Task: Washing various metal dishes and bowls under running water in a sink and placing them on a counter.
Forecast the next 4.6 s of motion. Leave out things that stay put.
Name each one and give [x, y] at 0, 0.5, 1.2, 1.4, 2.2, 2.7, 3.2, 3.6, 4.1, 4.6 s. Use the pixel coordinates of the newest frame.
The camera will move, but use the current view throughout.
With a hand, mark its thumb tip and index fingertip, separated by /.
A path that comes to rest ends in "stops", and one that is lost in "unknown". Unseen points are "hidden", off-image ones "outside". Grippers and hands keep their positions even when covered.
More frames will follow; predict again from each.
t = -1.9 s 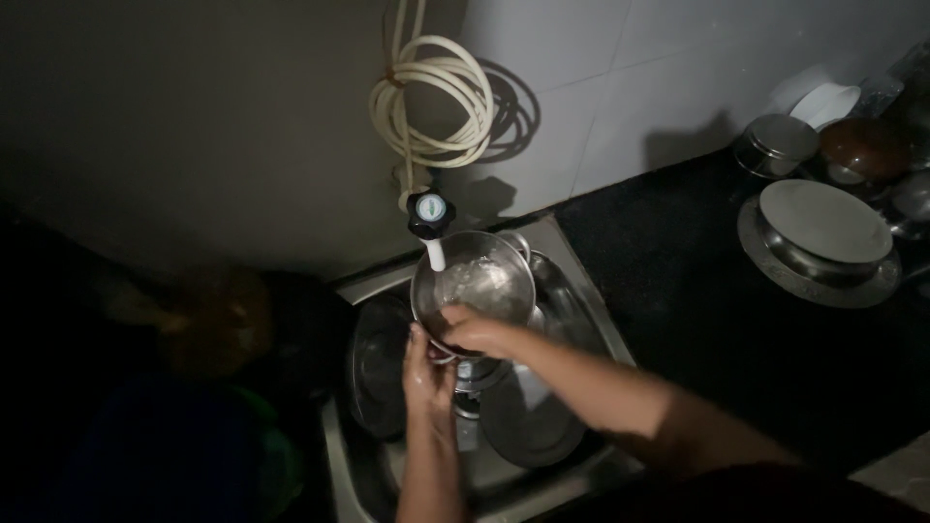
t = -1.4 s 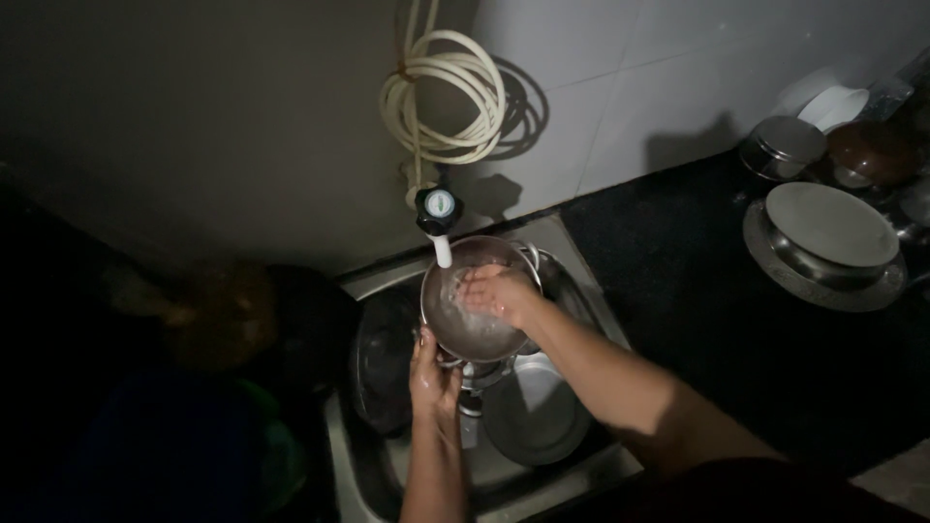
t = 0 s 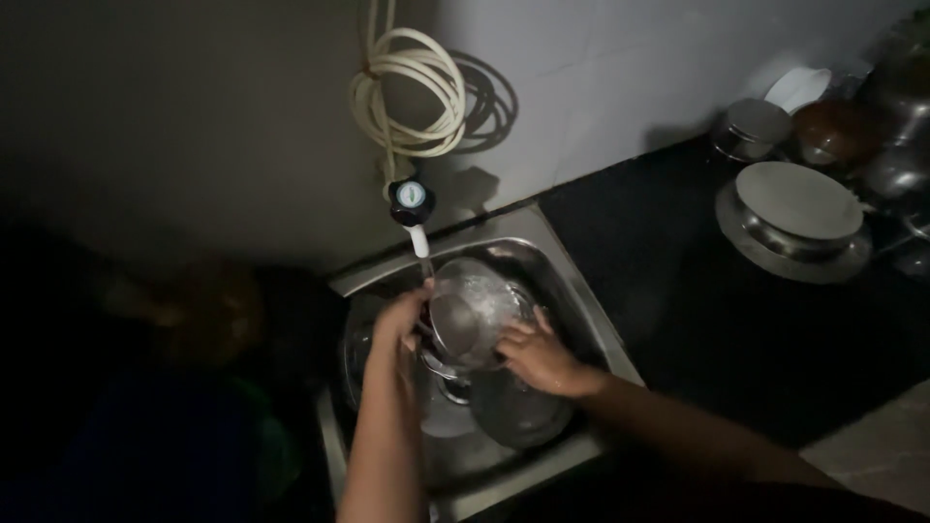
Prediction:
small steel pot with two handles: [472, 312] [462, 323] [454, 329] [459, 329] [477, 315] [465, 311] [460, 327] [470, 305] [465, 304] [443, 298]
left hand: [427, 278]/[431, 296] [436, 271]/[416, 257] [388, 312]/[415, 304] [399, 324]/[424, 313] [424, 287]/[442, 291] [409, 290]/[424, 303] [400, 297]/[406, 295] [427, 296]/[441, 303] [412, 302]/[434, 316] [394, 322]/[415, 306]
right hand: [505, 366]/[498, 346] [473, 318]/[477, 290] [480, 264]/[475, 267] [484, 267]/[479, 271] [481, 379]/[470, 350] [477, 316]/[460, 298] [489, 322]/[488, 313] [460, 253]/[475, 236] [449, 272]/[450, 255] [455, 311]/[459, 262]

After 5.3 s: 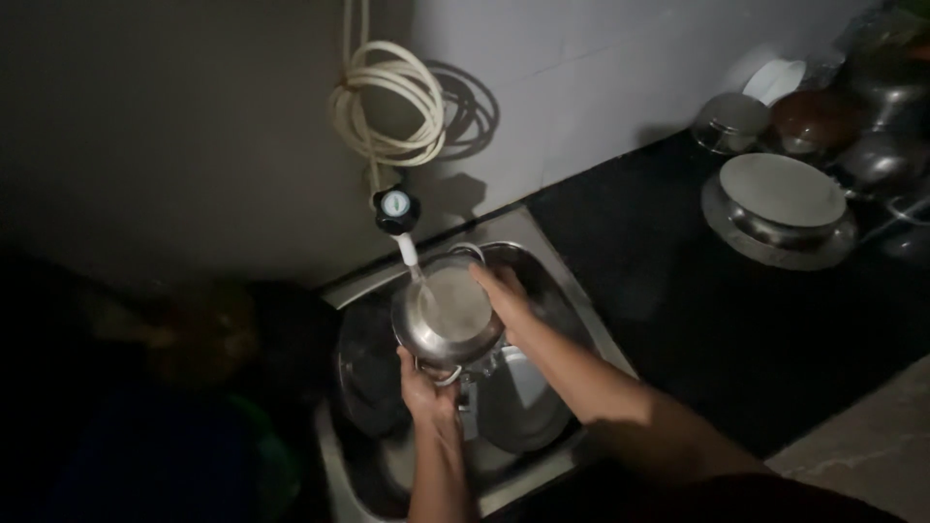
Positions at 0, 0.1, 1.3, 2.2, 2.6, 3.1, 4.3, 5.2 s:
small steel pot with two handles: [449, 311] [451, 316] [782, 215] [792, 197] [781, 173] stops
steel lid with white handle: [375, 369] [375, 369] [375, 369] [375, 369] [375, 369] [375, 369] [379, 364] [460, 318]
left hand: [399, 349]/[422, 333] [404, 349]/[426, 331] [708, 308]/[689, 259] [751, 336]/[723, 257] [730, 327]/[709, 258] [710, 327]/[694, 277] [350, 356]/[342, 349] [381, 348]/[396, 336]
right hand: [472, 267]/[473, 270] [481, 278]/[475, 286] [866, 218]/[824, 216] [840, 207]/[850, 210] [855, 242]/[870, 234] [803, 278]/[862, 269] [397, 265]/[399, 272] [452, 393]/[427, 386]

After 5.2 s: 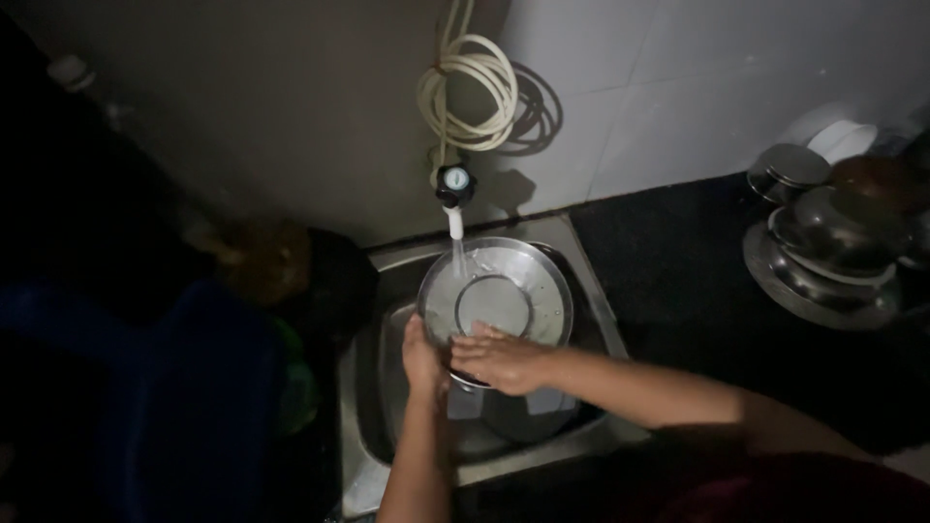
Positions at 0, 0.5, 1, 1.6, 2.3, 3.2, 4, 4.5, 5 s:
steel lid with white handle: [494, 309] [483, 314] [489, 285] [518, 297] [504, 295] [501, 300] [505, 280] [486, 269] [481, 285]
left hand: [415, 320]/[431, 312] [415, 315]/[426, 317] [430, 314]/[435, 309] [443, 305]/[457, 297] [448, 351]/[479, 302] [440, 292]/[477, 295] [439, 298]/[472, 286] [420, 309]/[449, 292] [412, 327]/[441, 303]
right hand: [475, 377]/[451, 365] [481, 312]/[507, 267] [484, 305]/[527, 266] [496, 384]/[476, 358] [522, 269]/[522, 245] [447, 270]/[462, 258] [481, 339]/[470, 294] [445, 314]/[469, 266] [518, 332]/[523, 288]

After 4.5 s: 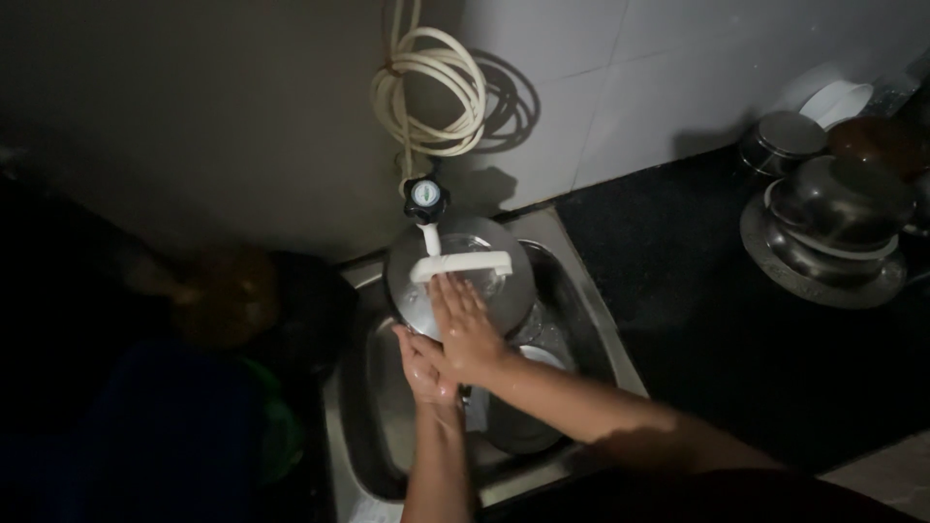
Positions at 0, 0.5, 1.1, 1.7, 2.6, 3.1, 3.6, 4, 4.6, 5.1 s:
steel lid with white handle: [459, 282] [456, 300] [498, 340] [465, 327] [471, 322] [472, 325] [459, 312] [462, 302] [458, 312] [465, 306]
left hand: [397, 327]/[426, 305] [389, 346]/[418, 318] [416, 355]/[454, 343] [386, 358]/[416, 338] [456, 340]/[422, 344] [433, 327]/[405, 335] [462, 346]/[462, 326] [438, 330]/[424, 293] [440, 322]/[417, 295] [439, 275]/[427, 269]
right hand: [421, 333]/[442, 278] [501, 343]/[501, 297] [454, 296]/[462, 268] [413, 299]/[407, 270] [462, 298]/[498, 255] [498, 284]/[499, 280] [510, 278]/[504, 280] [513, 284]/[501, 286] [508, 293]/[500, 289] [494, 296]/[496, 282]

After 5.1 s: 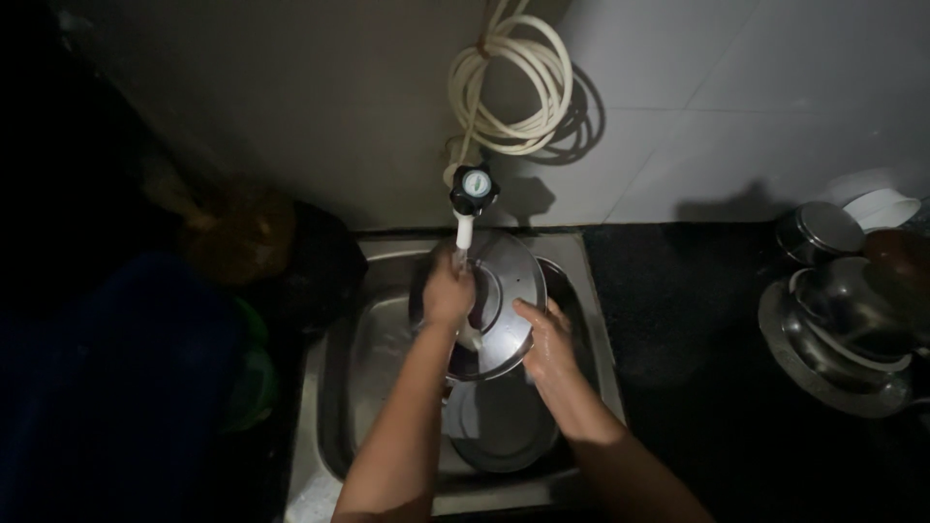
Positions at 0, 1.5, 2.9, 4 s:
steel lid with white handle: [482, 305] [473, 323] [484, 320] [448, 313]
left hand: [464, 267]/[451, 257] [469, 249]/[455, 243] [439, 270]/[440, 291] [366, 297]/[394, 305]
right hand: [519, 303]/[521, 290] [488, 333]/[488, 314] [445, 267]/[460, 274] [501, 241]/[494, 255]

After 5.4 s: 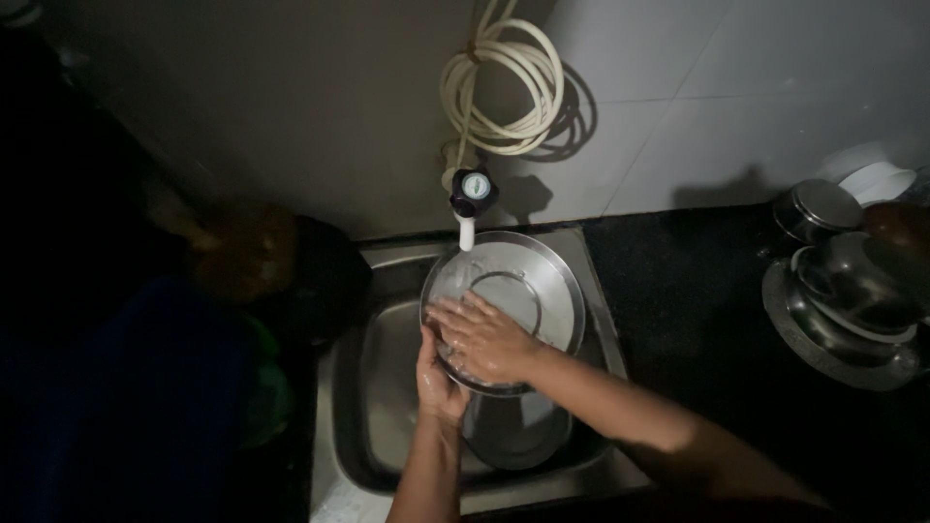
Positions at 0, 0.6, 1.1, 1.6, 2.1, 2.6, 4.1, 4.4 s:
steel lid with white handle: [503, 311] [466, 299] [462, 321] [492, 312] [490, 291] [472, 305] [503, 336] [481, 327]
left hand: [422, 325]/[453, 310] [434, 310]/[444, 301] [390, 326]/[417, 318] [422, 328]/[436, 318] [436, 319]/[444, 305] [414, 310]/[429, 305] [430, 340]/[461, 331] [413, 333]/[429, 323]
right hand: [451, 361]/[439, 327] [473, 364]/[482, 337] [523, 389]/[508, 375] [492, 389]/[487, 385] [494, 383]/[481, 371] [525, 377]/[517, 367] [454, 350]/[455, 298] [476, 326]/[508, 285]

